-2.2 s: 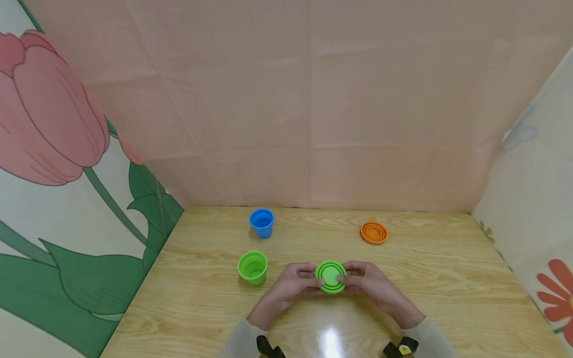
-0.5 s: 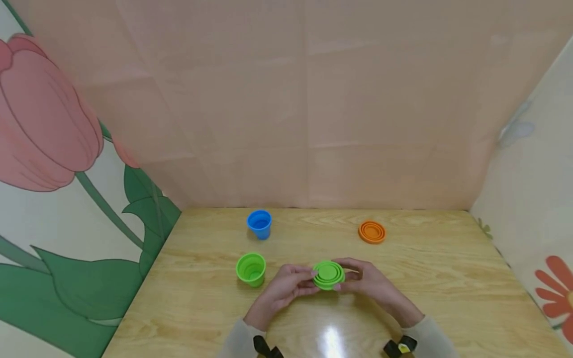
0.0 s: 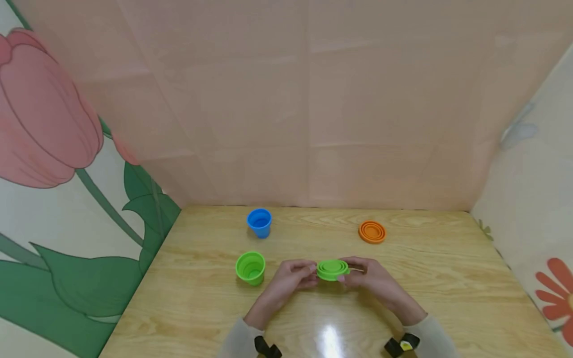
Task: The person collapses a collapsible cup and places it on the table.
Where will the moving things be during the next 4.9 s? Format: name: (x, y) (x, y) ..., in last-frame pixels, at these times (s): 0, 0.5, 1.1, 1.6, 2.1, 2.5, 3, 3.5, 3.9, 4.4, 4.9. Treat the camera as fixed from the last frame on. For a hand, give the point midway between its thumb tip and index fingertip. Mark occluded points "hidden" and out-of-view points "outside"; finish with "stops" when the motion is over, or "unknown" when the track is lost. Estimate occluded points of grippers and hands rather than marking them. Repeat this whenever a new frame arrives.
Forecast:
green collapsible cup: (332, 270) (332, 269) (329, 269) (329, 269) (331, 261) (329, 245) (325, 235) (324, 229) stops
left hand: (327, 267) (331, 271) (329, 268) (327, 267) (330, 260) (329, 244) (326, 235) (323, 229) (323, 229) (323, 231) (314, 223)
right hand: (348, 271) (349, 270) (350, 271) (352, 269) (354, 261) (352, 245) (346, 236) unknown

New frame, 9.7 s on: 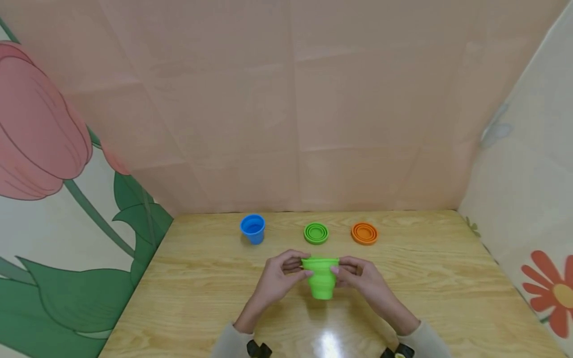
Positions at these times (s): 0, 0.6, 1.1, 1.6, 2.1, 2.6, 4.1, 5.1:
left hand: (322, 265) (317, 268) (318, 269) (320, 270) (322, 274) (324, 276) (317, 274) (317, 280)
right hand: (343, 267) (340, 266) (339, 267) (337, 272) (339, 276) (341, 279) (335, 280) (333, 278)

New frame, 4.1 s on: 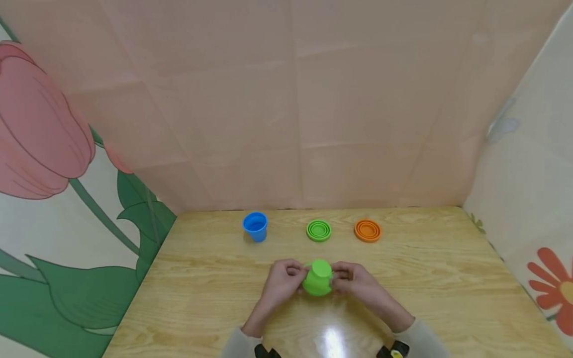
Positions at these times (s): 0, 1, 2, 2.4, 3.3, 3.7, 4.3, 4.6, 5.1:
left hand: (319, 272) (319, 277) (325, 278) (330, 281) (325, 277) (325, 277) (321, 272) (322, 271) (330, 277)

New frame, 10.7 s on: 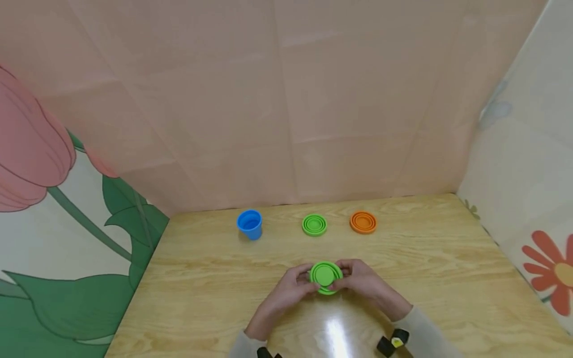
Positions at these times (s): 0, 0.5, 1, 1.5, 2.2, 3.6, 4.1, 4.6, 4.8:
green collapsible cup: (326, 277) (326, 278) (323, 274) (322, 272) (325, 268) (321, 269) (325, 270) (329, 268) (335, 267)
left hand: (330, 275) (327, 275) (325, 271) (324, 272) (324, 267) (322, 268) (325, 268) (328, 266) (334, 264)
right hand: (338, 280) (340, 282) (340, 271) (337, 271) (341, 266) (345, 265) (347, 267) (351, 265) (357, 264)

